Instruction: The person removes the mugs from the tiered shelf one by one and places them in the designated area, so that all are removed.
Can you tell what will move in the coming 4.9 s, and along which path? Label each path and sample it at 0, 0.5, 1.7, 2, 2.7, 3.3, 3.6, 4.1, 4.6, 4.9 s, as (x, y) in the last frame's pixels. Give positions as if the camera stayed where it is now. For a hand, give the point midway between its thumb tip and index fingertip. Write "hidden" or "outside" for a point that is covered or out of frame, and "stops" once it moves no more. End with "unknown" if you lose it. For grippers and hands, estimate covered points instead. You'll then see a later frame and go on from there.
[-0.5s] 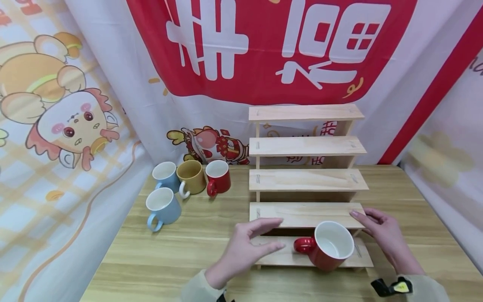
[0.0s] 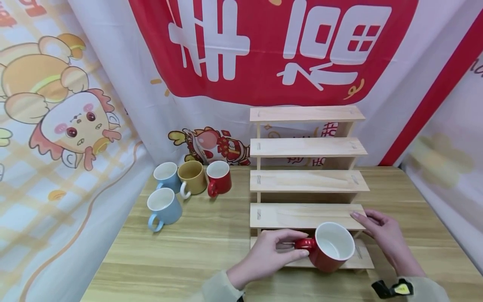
red mug with white interior: (331, 247) (331, 247) (331, 243) (319, 235) (261, 212) (209, 204) (193, 208) (189, 212) (190, 207) (189, 206)
left hand: (303, 243) (308, 242) (305, 240) (292, 234) (236, 220) (189, 216) (177, 219) (175, 220) (178, 216) (178, 215)

